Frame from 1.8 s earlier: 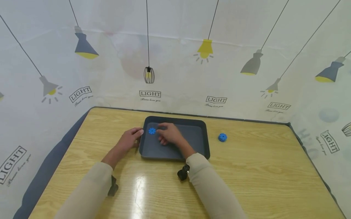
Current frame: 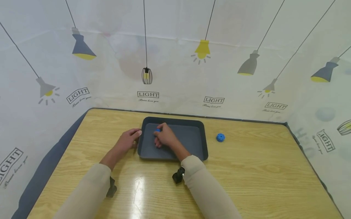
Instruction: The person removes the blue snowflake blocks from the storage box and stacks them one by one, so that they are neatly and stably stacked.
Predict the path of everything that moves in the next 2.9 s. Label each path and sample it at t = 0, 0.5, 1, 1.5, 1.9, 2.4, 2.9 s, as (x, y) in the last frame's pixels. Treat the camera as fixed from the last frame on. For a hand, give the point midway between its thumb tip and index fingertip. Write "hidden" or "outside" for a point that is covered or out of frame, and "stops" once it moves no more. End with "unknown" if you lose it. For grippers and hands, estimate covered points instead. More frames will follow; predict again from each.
blue snowflake block: (158, 130) (166, 132) (184, 128) (202, 131) (218, 132) (221, 134) (220, 135)
right hand: (157, 129) (164, 129) (182, 125) (201, 127) (216, 128) (221, 131) (220, 131)

